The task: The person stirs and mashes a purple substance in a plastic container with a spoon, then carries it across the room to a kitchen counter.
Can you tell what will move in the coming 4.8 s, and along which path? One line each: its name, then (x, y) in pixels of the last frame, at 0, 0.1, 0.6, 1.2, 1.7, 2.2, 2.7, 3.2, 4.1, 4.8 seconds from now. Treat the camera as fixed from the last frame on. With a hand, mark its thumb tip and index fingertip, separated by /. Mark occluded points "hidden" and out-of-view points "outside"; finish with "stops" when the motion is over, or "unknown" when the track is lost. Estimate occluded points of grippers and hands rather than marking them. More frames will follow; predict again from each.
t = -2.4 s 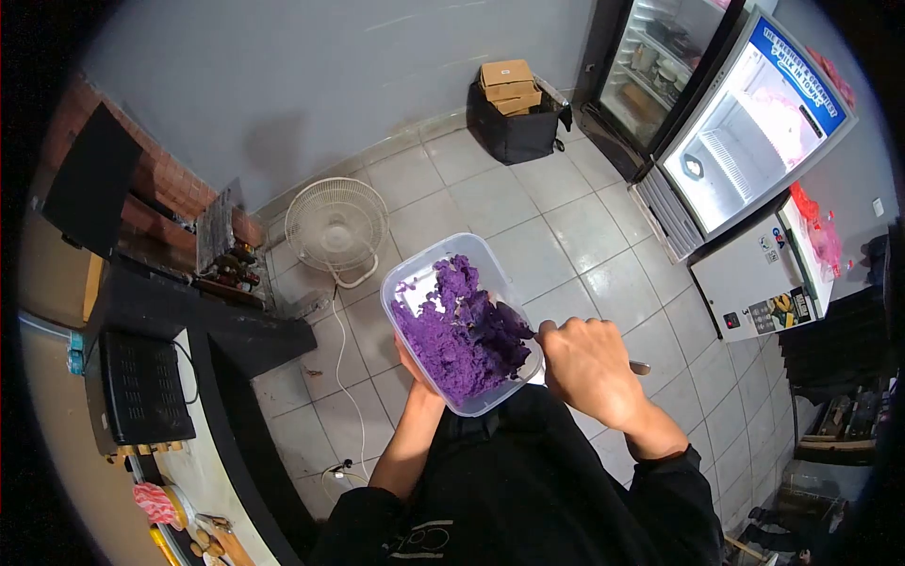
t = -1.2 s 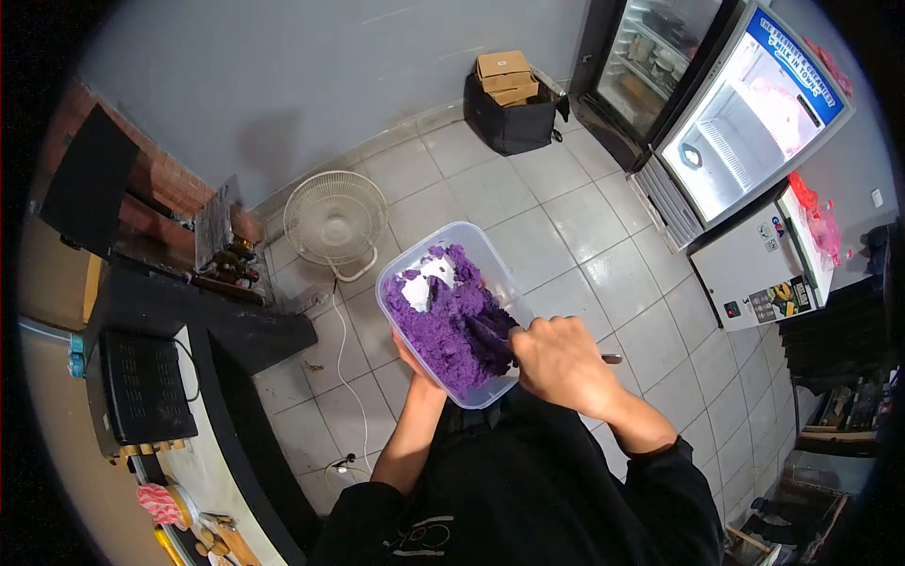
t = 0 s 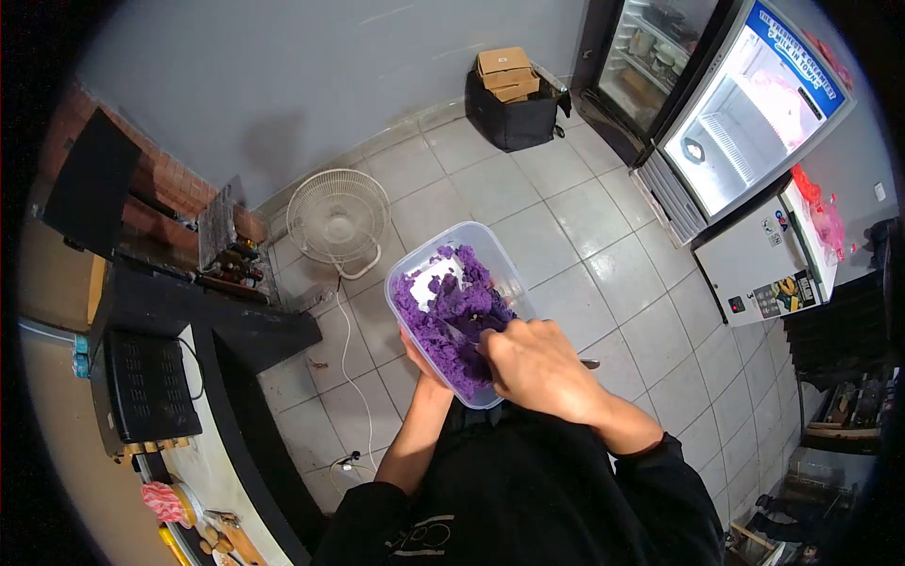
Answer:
clear plastic container of purple mash: hidden hidden hidden hidden hidden hidden (449, 310) (454, 310) (472, 321) (481, 329)
metal spoon: (502, 348) (498, 348) (488, 373) (500, 347) (514, 334) (502, 354) (504, 326) (547, 323) (508, 311) (493, 329)
right hand: (499, 363)/(503, 353) (494, 366)/(497, 357) (478, 391)/(479, 383) (492, 366)/(482, 350) (516, 357)/(519, 341) (493, 370)/(496, 367) (498, 333)/(501, 325) (562, 334)/(551, 321) (510, 328)/(508, 317) (473, 336)/(481, 321)

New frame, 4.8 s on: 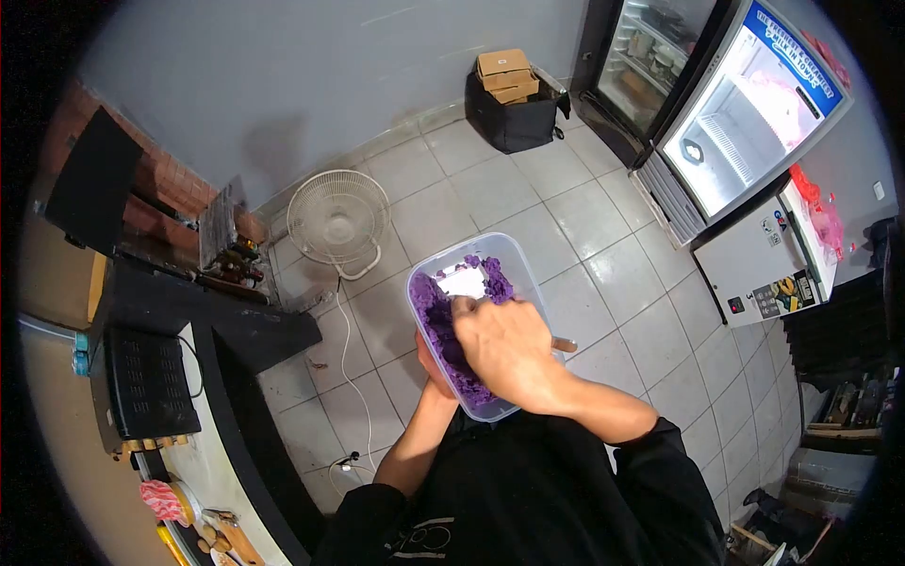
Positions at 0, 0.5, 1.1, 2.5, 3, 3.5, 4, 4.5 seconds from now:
metal spoon: (489, 324) (518, 327) (496, 325) (498, 322) (485, 347) (483, 349) (511, 322) (488, 351)
left hand: (424, 321)/(459, 298) (491, 315)/(489, 283) (473, 322)/(485, 283) (432, 309)/(475, 289) (433, 330)/(467, 312) (435, 324)/(469, 301) (437, 315)/(477, 289) (496, 339)/(484, 301)
right hand: (470, 331)/(477, 316) (511, 337)/(508, 317) (491, 346)/(491, 324) (485, 332)/(487, 319) (464, 340)/(467, 322) (465, 362)/(466, 345) (502, 329)/(501, 311) (469, 358)/(474, 347)

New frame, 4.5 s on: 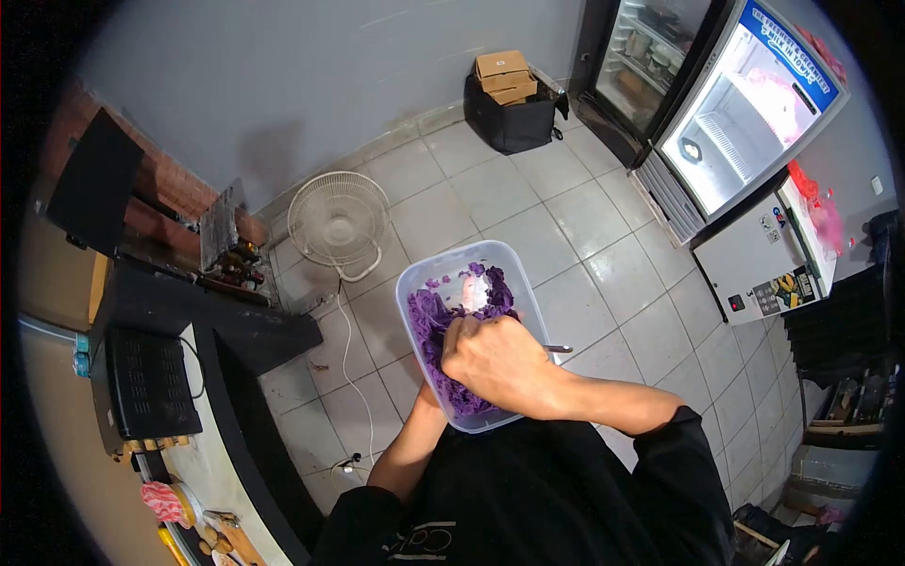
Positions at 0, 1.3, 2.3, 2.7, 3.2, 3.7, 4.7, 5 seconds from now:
metal spoon: (488, 344) (519, 326) (522, 357) (509, 304) (526, 311) (523, 320) (528, 353) (514, 372)
left hand: (496, 333)/(485, 296) (417, 309)/(474, 278) (425, 306)/(479, 273) (426, 308)/(473, 276) (419, 312)/(461, 277) (425, 319)/(465, 284) (413, 319)/(477, 290) (397, 334)/(468, 290)
right hand: (470, 351)/(475, 339) (515, 337)/(513, 326) (534, 377)/(527, 361) (503, 335)/(507, 327) (535, 325)/(526, 314) (533, 340)/(524, 325) (524, 364)/(526, 351) (501, 381)/(504, 372)

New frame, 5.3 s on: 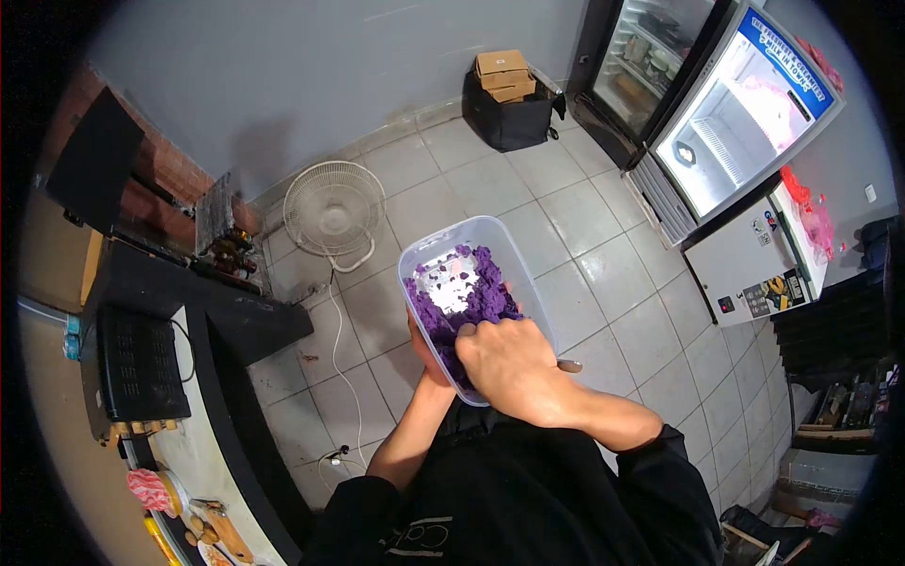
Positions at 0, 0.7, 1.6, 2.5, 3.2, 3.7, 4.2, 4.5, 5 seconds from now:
clear plastic container of purple mash: (474, 310) (471, 304) hidden hidden hidden hidden hidden (465, 292) (473, 299)
metal spoon: (492, 350) (484, 353) (494, 334) (505, 348) (488, 308) (522, 298) (476, 322) (490, 327) (486, 324)
left hand: (401, 306)/(477, 267) (422, 298)/(493, 271) unknown
right hand: (479, 358)/(481, 350) (470, 363)/(473, 357) (478, 360)/(479, 343) (498, 358)/(492, 347) (476, 332)/(482, 324) (513, 305)/(512, 294) (453, 326)/(459, 321) (482, 341)/(484, 334) (470, 341)/(476, 339)

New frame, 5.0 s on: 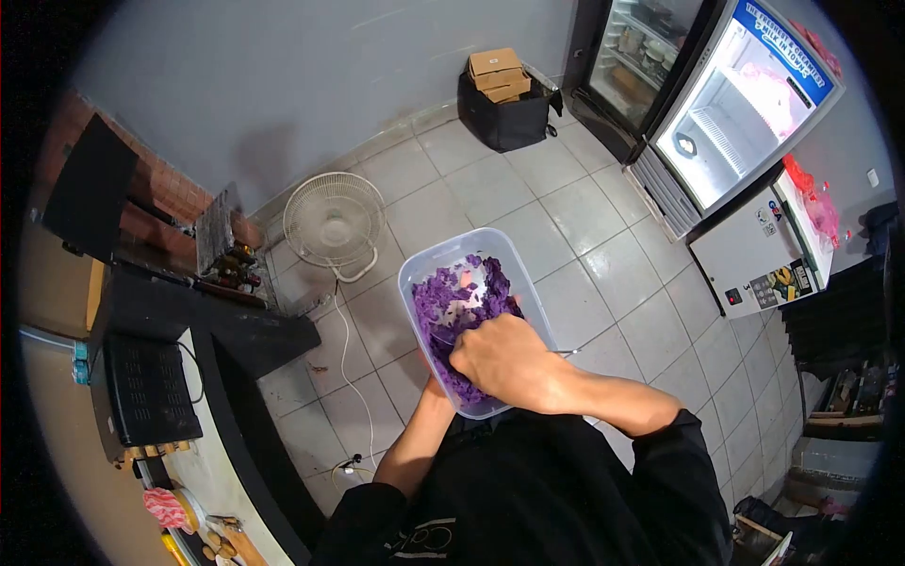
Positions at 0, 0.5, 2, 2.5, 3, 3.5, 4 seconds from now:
clear plastic container of purple mash: (474, 323) (481, 328) (452, 311) (456, 314) stops
metal spoon: (488, 348) (482, 311) (518, 350) (495, 341) (489, 346) (483, 346) (509, 353)
left hand: (432, 309)/(473, 281) (431, 307)/(467, 283) (413, 316)/(434, 302) (428, 317)/(447, 310) (453, 325)/(472, 320) (440, 310)/(465, 295) (439, 299)/(471, 273)
right hand: (472, 366)/(478, 364) (472, 332)/(478, 329) (504, 354)/(516, 353) (475, 348)/(475, 338) (479, 363)/(476, 353) (466, 364)/(469, 355) (503, 363)/(504, 357)

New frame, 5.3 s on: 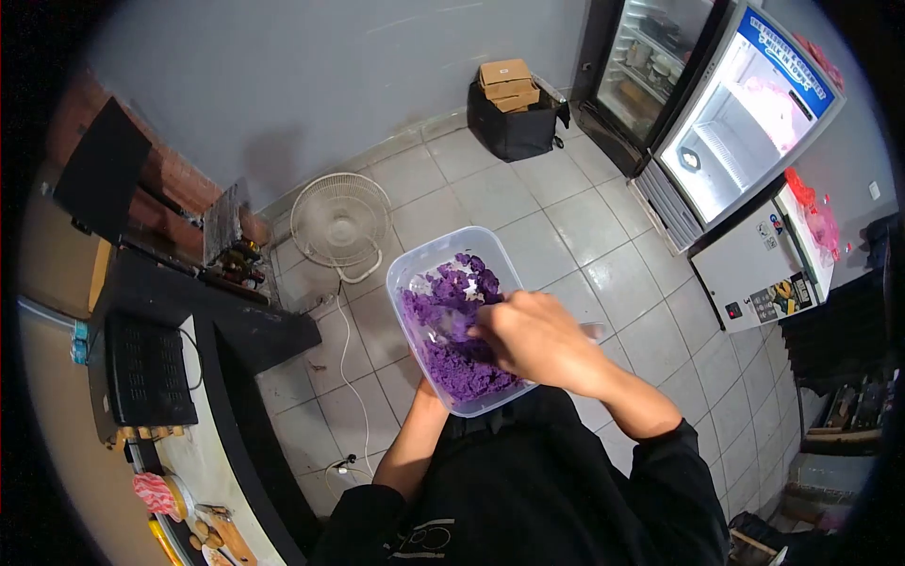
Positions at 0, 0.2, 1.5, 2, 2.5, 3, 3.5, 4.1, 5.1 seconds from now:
clear plastic container of purple mash: (461, 321) (459, 318) (456, 327) (461, 324) (483, 315) (478, 307) (490, 310) (555, 372) (548, 336)
metal spoon: (506, 330) (537, 322) (519, 341) (505, 355) (504, 350) (508, 351) (500, 328) (576, 445) (464, 399)
left hand: (417, 316)/(471, 285) (406, 318)/(463, 284) (409, 316)/(472, 283) (411, 316)/(479, 284) (419, 303)/(483, 273) (420, 296)/(489, 266) (447, 291)/(497, 277) (512, 330)/(576, 352) (529, 264)/(577, 360)
right hand: (491, 334)/(501, 329) (528, 332)/(530, 328) (510, 354)/(507, 345) (496, 370)/(496, 363) (484, 364)/(491, 354) (492, 362)/(495, 353) (480, 345)/(483, 342) (575, 463)/(574, 448) (446, 407)/(456, 411)

